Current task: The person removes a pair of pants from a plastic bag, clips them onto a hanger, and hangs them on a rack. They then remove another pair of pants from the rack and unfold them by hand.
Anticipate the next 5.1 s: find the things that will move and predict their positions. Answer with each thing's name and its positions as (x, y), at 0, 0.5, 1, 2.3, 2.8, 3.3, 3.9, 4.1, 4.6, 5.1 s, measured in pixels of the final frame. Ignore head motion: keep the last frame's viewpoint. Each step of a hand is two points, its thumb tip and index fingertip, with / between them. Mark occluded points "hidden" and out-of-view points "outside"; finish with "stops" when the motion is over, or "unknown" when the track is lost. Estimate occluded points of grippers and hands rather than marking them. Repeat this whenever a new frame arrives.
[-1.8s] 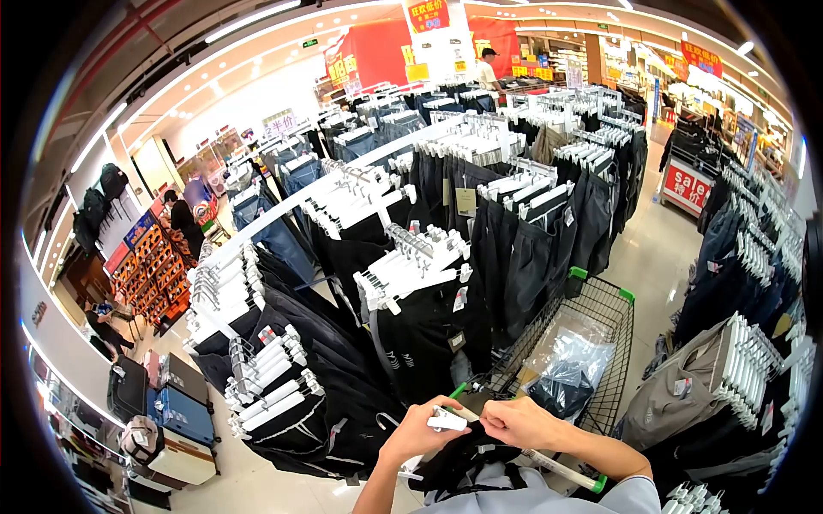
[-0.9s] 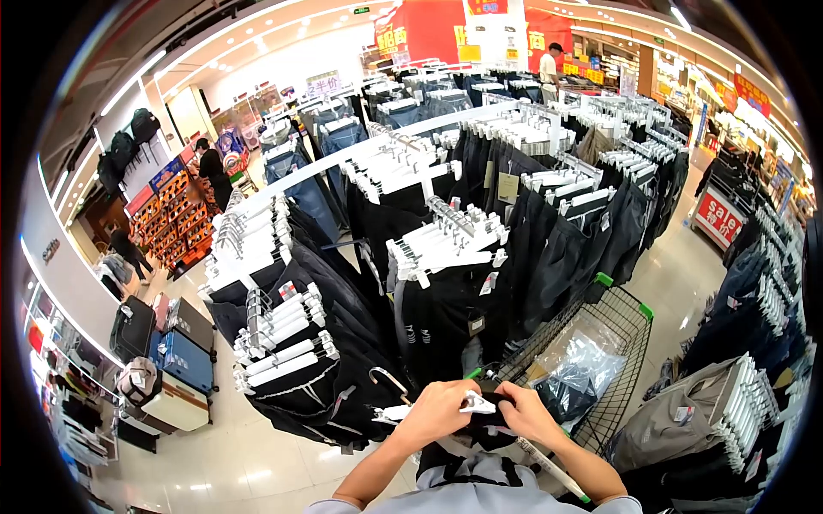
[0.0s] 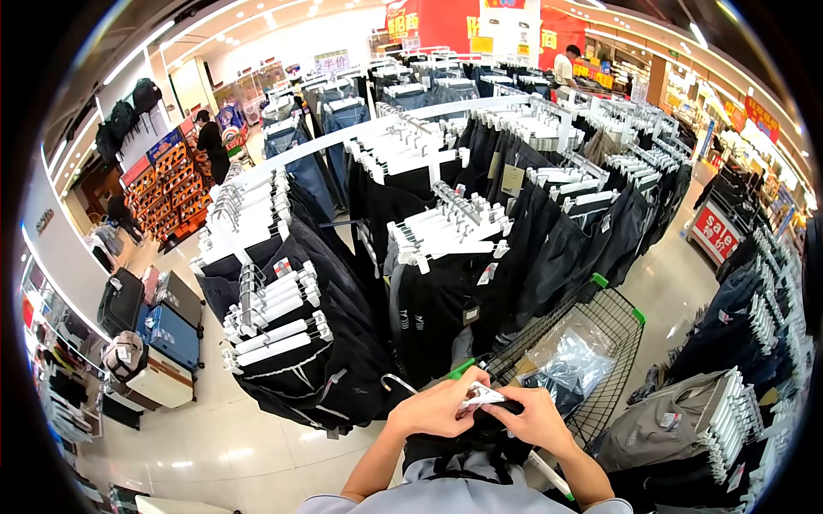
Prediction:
white clip hanger: (440, 405) (447, 399) (445, 406) (442, 404) (444, 406) (448, 409) (445, 411) (439, 399) (408, 375) (392, 386)
black pants: (471, 430) (473, 430) (476, 432) (479, 432) (480, 434) (490, 435) (490, 431) (483, 423) (451, 394) (435, 411)
left hand: (474, 412)/(483, 385) (480, 392)/(487, 380) (486, 401)/(490, 385) (499, 407)/(499, 391) (502, 408)/(500, 390) (508, 414)/(505, 394) (497, 405)/(498, 385) (496, 393)/(498, 378) (470, 356)/(469, 341) (468, 353)/(454, 336)
right hand: (489, 408)/(490, 397) (492, 403)/(496, 395) (505, 415)/(511, 400) (515, 410)/(515, 403) (518, 411)/(518, 403) (527, 411)/(534, 398) (521, 407)/(526, 398) (518, 405)/(523, 384) (489, 388)/(489, 354) (436, 366)/(438, 361)

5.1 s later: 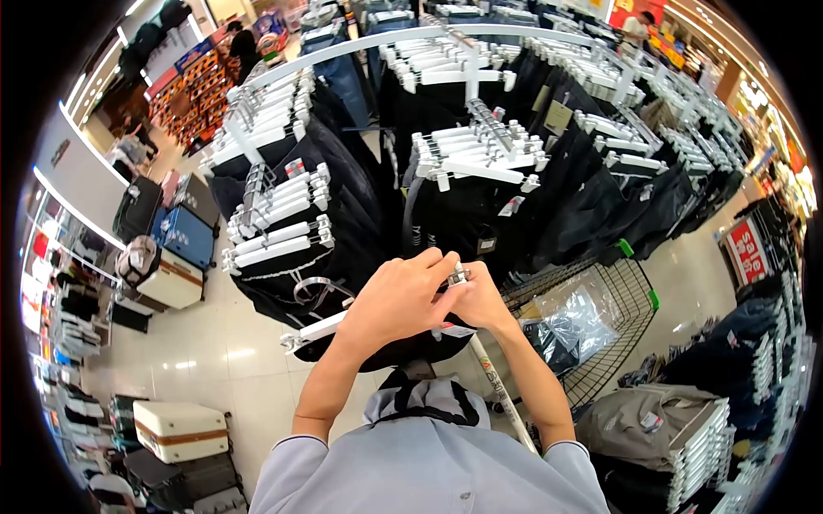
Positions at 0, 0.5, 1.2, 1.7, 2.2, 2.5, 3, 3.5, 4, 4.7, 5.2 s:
white clip hanger: (373, 308) (377, 257) (411, 217) (444, 210) (492, 192) (505, 202) (516, 199) (537, 203) (548, 218) (524, 206) (508, 176)
black pants: (414, 344) (428, 312) (419, 264) (448, 259) (484, 239) (496, 254) (501, 258) (524, 248) (515, 257) (498, 255) (491, 229)
white clip hanger: (486, 172) (486, 172) (486, 172) (486, 172) (486, 172) (486, 172) (486, 172) (491, 169) (491, 186) (375, 264) (390, 298)
left hand: (463, 289)/(452, 265) (453, 238)/(440, 213) (329, 181)/(320, 174) (390, 203)/(388, 195) (455, 188)/(452, 181) (481, 195)/(475, 190) (469, 171)/(463, 154) (463, 161)/(460, 153) (465, 180)/(458, 176) (348, 263)/(345, 254) (350, 293)/(347, 284)
right hand: (427, 295)/(431, 290) (425, 249)/(426, 244) (448, 205)/(453, 193) (489, 201)/(494, 190) (527, 187)/(540, 171) (523, 191)/(533, 182) (527, 178)/(540, 172) (545, 187)/(557, 179) (558, 205)/(571, 198) (532, 190)/(543, 183) (522, 160)/(530, 148)

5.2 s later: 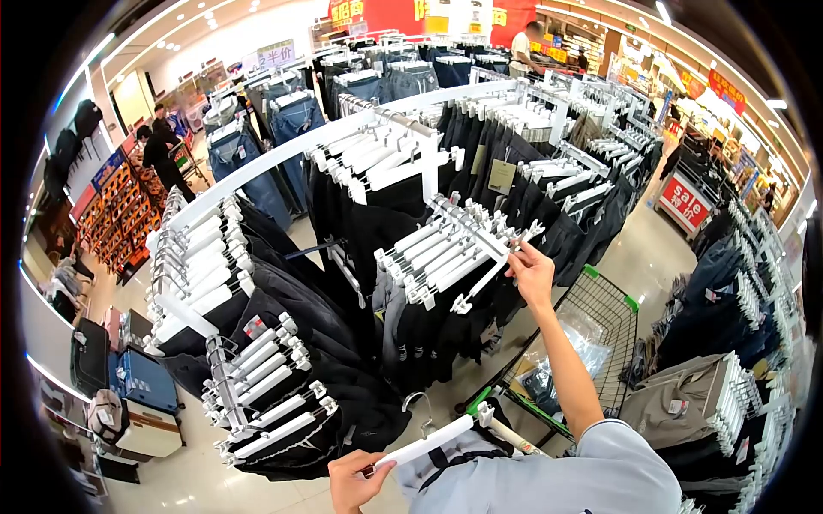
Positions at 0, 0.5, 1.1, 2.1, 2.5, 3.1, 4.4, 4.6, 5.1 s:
white clip hanger: (492, 271) (472, 275) (477, 271) stops
black pants: (478, 321) (463, 332) (480, 323) stops
white clip hanger: (427, 443) (434, 429) (476, 432) (573, 408) (557, 361) (474, 292) (485, 284) stops
left hand: (392, 462)/(386, 455) (401, 445)/(395, 437) (458, 424)/(456, 414) (542, 371)/(542, 380) (523, 369)/(522, 368) (428, 337)/(430, 336) (507, 390)/(505, 374) (514, 378)/(508, 368) (515, 372)/(508, 364)
right hand: (508, 254)/(511, 237) (487, 262)/(495, 255) (502, 445)/(505, 439) (583, 429)/(579, 431) (582, 371)/(580, 355) (508, 282)/(504, 263) (603, 352)/(609, 346) (600, 346)/(602, 342) (591, 352)/(592, 354)

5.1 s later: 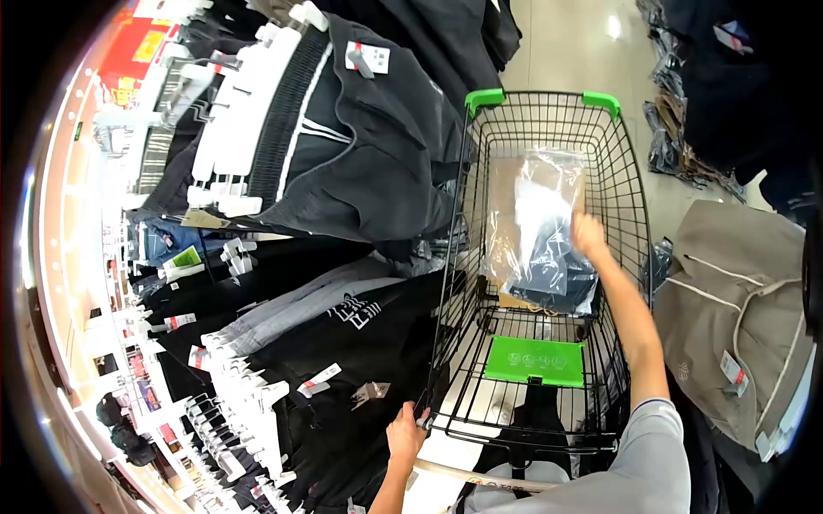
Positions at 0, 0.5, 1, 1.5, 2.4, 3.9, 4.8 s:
translucent plastic bag: (553, 244) (564, 324) (484, 489) (507, 499) outside (477, 483) (448, 460)
black pants: (556, 270) (562, 337) (507, 459) (513, 472) (521, 484) (480, 456) (462, 436)
left hand: (427, 410)/(412, 407) (417, 414)/(405, 410) (423, 462)/(394, 422) (415, 501)/(420, 498) outside outside (416, 502)/(444, 498)
right hand: (576, 226)/(579, 225) (610, 372)/(616, 375) outside outside outside outside outside

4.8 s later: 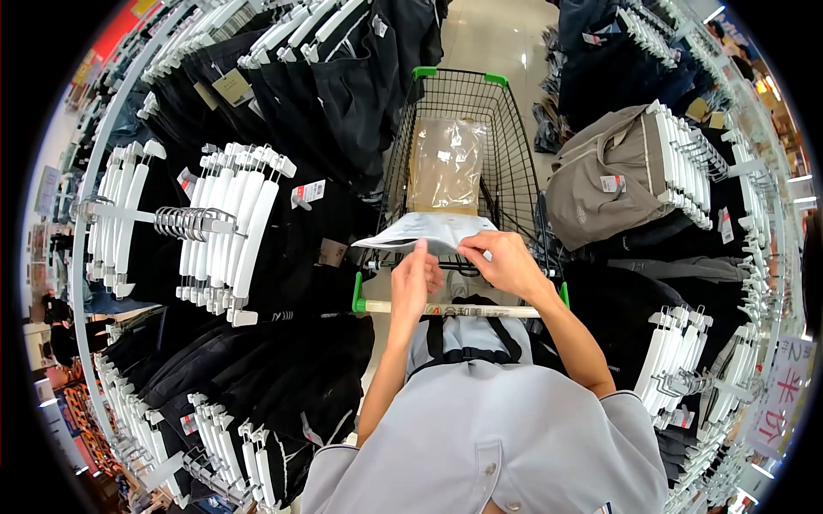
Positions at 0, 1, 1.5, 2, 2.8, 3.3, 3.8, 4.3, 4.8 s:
translucent plastic bag: (427, 234) (461, 247) (488, 233) (501, 221) (515, 240) (460, 206) (444, 158) (453, 152) (453, 152)
black pants: (427, 245) (448, 236) (422, 245) (439, 225) (547, 234) (672, 193) (599, 148) (506, 222) (403, 387)
left hand: (416, 242)/(434, 263) (449, 287)/(453, 297) (508, 290)/(506, 290) (504, 271)/(504, 262) (443, 153)/(438, 156) (402, 219)/(402, 224) (440, 195)/(428, 206) (538, 310)/(495, 218) (426, 413)/(373, 400)
right hand: (466, 251)/(465, 246) (465, 258)/(463, 246) (421, 254)/(420, 238) (465, 208)/(458, 202) (591, 252)/(581, 235) (706, 221)/(685, 190) (656, 175)/(624, 143) (543, 203)/(495, 186) (447, 363)/(400, 352)

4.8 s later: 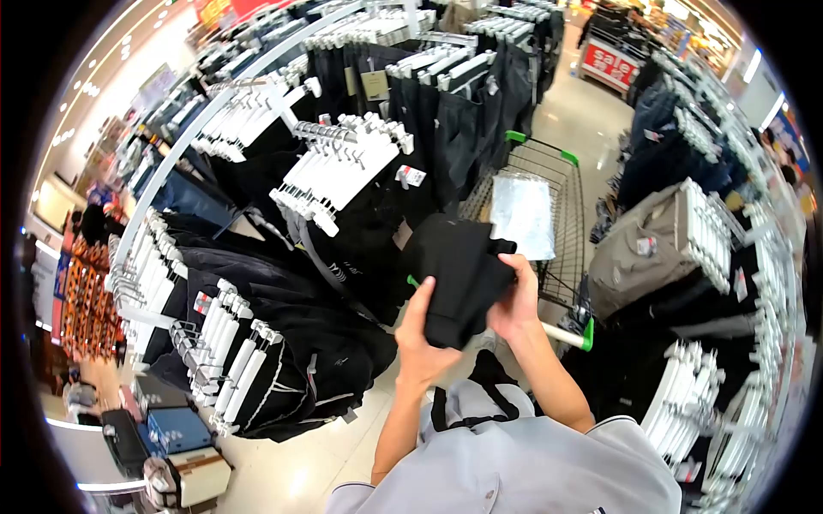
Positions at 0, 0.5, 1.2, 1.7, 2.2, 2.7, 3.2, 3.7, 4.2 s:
black pants: (459, 276) (352, 363) (341, 365) (364, 306) (400, 314) (358, 319) (352, 335) (386, 360) (386, 369)
left hand: (462, 329)/(431, 276) (338, 379)/(315, 350) (312, 368)/(310, 353) (429, 356)/(356, 320) (351, 322)/(378, 322) (303, 333)/(323, 349) (247, 365)/(262, 382) (306, 388)/(322, 393) (343, 406)/(343, 406)
right hand: (504, 254)/(468, 245) (380, 363)/(384, 292) (344, 362)/(349, 341) (377, 332)/(386, 310) (384, 351)/(374, 297) (406, 263)/(403, 259) (431, 237)/(425, 230) (430, 320)/(425, 303) (417, 375)/(407, 361)

